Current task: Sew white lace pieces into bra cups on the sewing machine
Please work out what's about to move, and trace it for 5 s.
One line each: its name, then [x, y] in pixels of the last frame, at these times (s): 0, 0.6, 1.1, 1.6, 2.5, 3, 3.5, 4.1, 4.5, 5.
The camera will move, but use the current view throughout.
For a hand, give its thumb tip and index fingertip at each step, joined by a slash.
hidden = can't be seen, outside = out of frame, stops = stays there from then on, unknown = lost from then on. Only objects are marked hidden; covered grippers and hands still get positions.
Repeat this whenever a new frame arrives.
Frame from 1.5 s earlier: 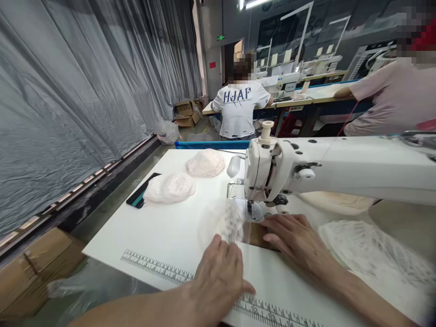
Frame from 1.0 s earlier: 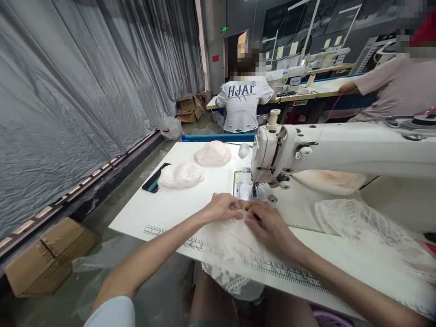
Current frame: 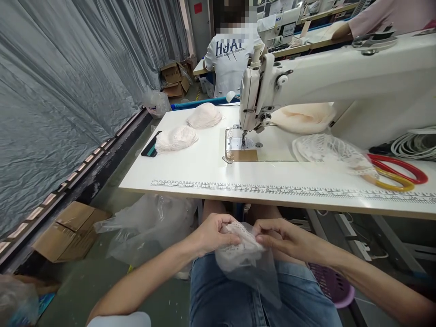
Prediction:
white lace and mesh bra cup piece: [244, 253] [247, 243] [241, 233] [245, 236] [249, 235] [247, 239] [250, 242] [245, 243] [244, 239] [242, 238]
left hand: [249, 242]/[243, 234] [246, 231]/[239, 233] [243, 229]/[238, 229] [241, 230]/[241, 228] [250, 245]/[248, 234] [244, 233]/[242, 238] [250, 240]/[247, 238] [248, 237]/[247, 238] [244, 234]/[244, 231] [239, 237]/[239, 233]
right hand: [254, 235]/[259, 247] [257, 230]/[258, 239] [255, 236]/[261, 243] [269, 242]/[257, 239] [257, 236]/[263, 244] [259, 242]/[263, 245] [265, 250]/[265, 251] [254, 242]/[259, 246] [252, 239]/[258, 243] [249, 239]/[256, 245]

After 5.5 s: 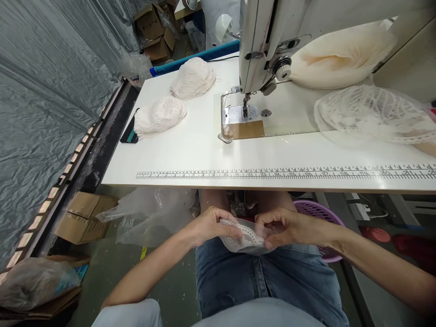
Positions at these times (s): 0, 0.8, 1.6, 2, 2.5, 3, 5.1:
white lace and mesh bra cup piece: [247, 237] [257, 251] [235, 225] [226, 173] [231, 146] [235, 133] hidden
left hand: [248, 236]/[242, 232] [259, 248]/[247, 241] [243, 213]/[232, 212] [240, 144]/[235, 145] [237, 112]/[242, 112] [237, 115]/[244, 117] unknown
right hand: [264, 248]/[264, 245] [266, 225]/[253, 214] [266, 219]/[255, 228] [262, 166]/[248, 171] [260, 130]/[250, 140] [261, 119]/[249, 124] unknown

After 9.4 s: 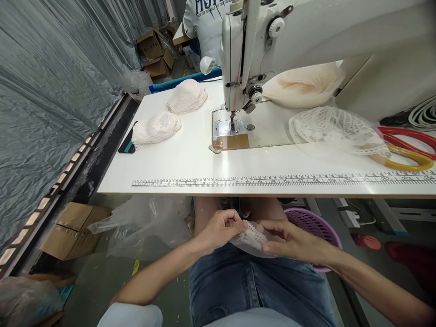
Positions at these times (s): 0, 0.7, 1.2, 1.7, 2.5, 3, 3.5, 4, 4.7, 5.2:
white lace and mesh bra cup piece: [252, 240] [247, 237] [249, 237] [246, 234] [247, 233] [242, 232] [219, 166] [225, 158] [228, 149] [227, 139]
left hand: [254, 224]/[242, 230] [252, 235]/[245, 232] [248, 230]/[244, 232] [249, 230]/[245, 230] [248, 227]/[247, 228] [242, 221]/[240, 224] [231, 135]/[224, 140] [236, 134]/[234, 138] [234, 145]/[232, 140] [233, 140]/[233, 129]
right hand: [258, 246]/[263, 246] [248, 233]/[259, 240] [257, 224]/[260, 239] [247, 229]/[251, 235] [245, 226]/[255, 234] [247, 227]/[255, 234] [256, 144]/[252, 147] [250, 137]/[236, 141] [248, 138]/[234, 140] [247, 140]/[236, 136]

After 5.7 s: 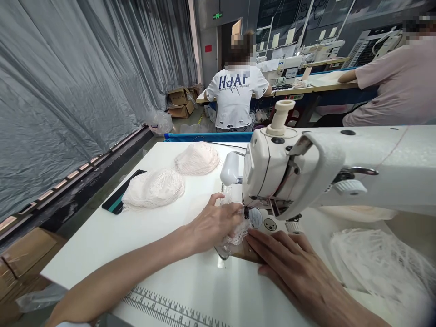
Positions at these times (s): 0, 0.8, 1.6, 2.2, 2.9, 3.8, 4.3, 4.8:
white lace and mesh bra cup piece: [234, 231] [234, 218] [225, 223] [222, 270] outside hidden hidden outside
left hand: [235, 226]/[243, 224] [234, 230]/[235, 238] [225, 231]/[228, 237] [230, 241]/[222, 241] [257, 296]/[236, 289] unknown
right hand: [262, 257]/[248, 238] [264, 257]/[249, 242] [261, 255]/[248, 240] [247, 271]/[248, 236] [250, 295]/[257, 302] unknown

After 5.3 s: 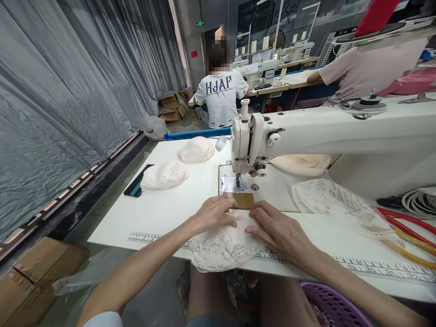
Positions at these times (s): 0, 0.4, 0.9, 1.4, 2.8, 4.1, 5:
white lace and mesh bra cup piece: [221, 243] [219, 248] [216, 256] [213, 207] [213, 195] [217, 180] [218, 178]
left hand: [240, 225]/[239, 210] [234, 228]/[229, 219] [229, 222]/[225, 223] [228, 193]/[224, 191] [243, 197]/[241, 192] [239, 186]/[238, 185] [236, 189]/[240, 194]
right hand: [247, 225]/[252, 221] [244, 227]/[252, 234] [240, 226]/[251, 236] [244, 203]/[252, 215] [259, 202]/[245, 202] [258, 199]/[242, 194] [257, 202]/[243, 198]

